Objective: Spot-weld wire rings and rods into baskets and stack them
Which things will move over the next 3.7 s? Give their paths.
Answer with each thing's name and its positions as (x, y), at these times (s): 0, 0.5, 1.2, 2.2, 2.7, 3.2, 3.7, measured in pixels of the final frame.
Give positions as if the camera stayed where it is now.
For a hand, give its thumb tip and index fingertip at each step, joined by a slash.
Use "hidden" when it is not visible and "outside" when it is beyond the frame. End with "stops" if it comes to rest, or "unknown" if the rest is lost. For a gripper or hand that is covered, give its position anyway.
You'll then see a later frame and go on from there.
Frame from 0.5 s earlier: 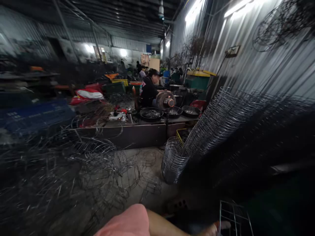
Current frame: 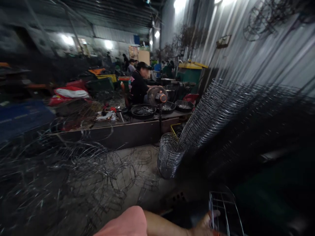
wire basket with handle: (225, 215) outside outside outside outside outside outside
left hand: (223, 228)/(223, 209) outside/(223, 221) outside/(219, 227) outside outside outside outside/(280, 234)

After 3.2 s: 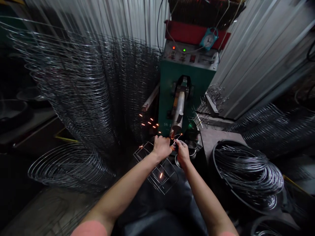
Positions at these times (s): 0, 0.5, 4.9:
left hand: (174, 145)/(169, 143) (170, 144)/(165, 142) (105, 161)/(103, 148)
right hand: (176, 139)/(175, 142) (172, 164)/(169, 165) unknown

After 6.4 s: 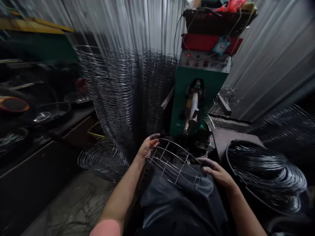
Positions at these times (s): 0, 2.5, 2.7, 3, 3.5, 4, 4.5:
round wire basket: (174, 163) (193, 156) (188, 154) (177, 158) (175, 160) stops
curved wire handle rod: hidden hidden hidden (197, 150) (185, 157) (184, 150) (191, 148)
left hand: (159, 138)/(159, 134) (183, 151)/(181, 147) (180, 139)/(181, 142) (170, 135)/(178, 142) (179, 148)/(178, 150) (176, 154)/(172, 155) (174, 150)/(169, 153)

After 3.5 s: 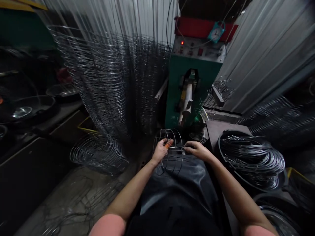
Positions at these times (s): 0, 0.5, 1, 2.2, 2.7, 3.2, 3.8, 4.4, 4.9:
round wire basket: (168, 151) (165, 151) (165, 152) (174, 137) (174, 137) (174, 137) (173, 135) (172, 137) (173, 134)
curved wire handle rod: (179, 148) (178, 142) (184, 139) (188, 128) (188, 127) (188, 126) (188, 125) (190, 127) (192, 128)
left hand: (172, 140)/(172, 141) (170, 145)/(166, 147) (168, 142)/(163, 145) (176, 124)/(171, 128) (176, 123)/(172, 127) (176, 123)/(172, 126) (176, 123)/(172, 127) (177, 123)/(172, 126) (176, 126)/(173, 127)
right hand: (184, 149)/(184, 150) (186, 144)/(185, 145) (193, 139)/(191, 140) (192, 128)/(191, 129) (192, 127)/(191, 128) (192, 126)/(190, 128) (188, 128)/(188, 127) (174, 139)/(170, 136) (197, 133)/(194, 132)

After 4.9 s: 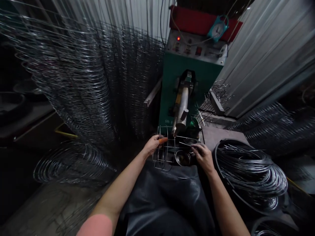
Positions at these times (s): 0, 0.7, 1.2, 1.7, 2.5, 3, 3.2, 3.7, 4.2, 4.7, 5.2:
round wire basket: (164, 149) (164, 148) (164, 145) (164, 144) (152, 178) (146, 174) (147, 184) (164, 174) (163, 172) (168, 163) (169, 154)
curved wire handle rod: (187, 142) (184, 139) (183, 136) (184, 134) (188, 161) (186, 154) (188, 150) (208, 159) (187, 162) (186, 149) (184, 142)
left hand: (168, 139)/(164, 140) (168, 138)/(163, 139) (169, 134)/(164, 135) (169, 132)/(164, 133) (156, 161)/(151, 160) (143, 150)/(143, 151) (137, 155)/(142, 157) (138, 178)/(151, 173) (164, 178)/(156, 154) (169, 157)/(159, 142) (170, 146)/(162, 137)
right hand: (192, 148)/(190, 147) (186, 142)/(184, 142) (185, 139)/(184, 140) (184, 137)/(183, 138) (207, 165)/(204, 158) (213, 176)/(204, 169) (224, 202)/(216, 200) (216, 171)/(213, 169) (194, 153)/(194, 151) (190, 142)/(192, 143) (186, 135)/(189, 136)

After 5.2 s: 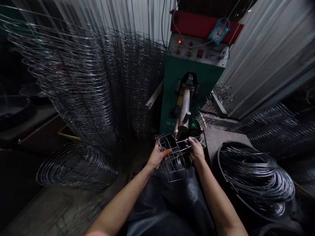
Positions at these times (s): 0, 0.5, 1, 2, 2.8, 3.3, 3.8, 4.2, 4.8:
round wire basket: (171, 157) (171, 155) (170, 155) (168, 148) (161, 157) (158, 186) outside (167, 232) (169, 215)
curved wire handle rod: (186, 144) (185, 141) (186, 141) hidden (184, 148) (192, 168) (186, 137) (176, 145) (176, 139)
left hand: (172, 149)/(164, 139) (173, 146)/(165, 138) (173, 146)/(165, 139) (170, 139)/(162, 133) (160, 152)/(158, 142) (138, 170)/(140, 155) (166, 147)/(171, 136) (166, 150)/(166, 142) (166, 143)/(171, 139)

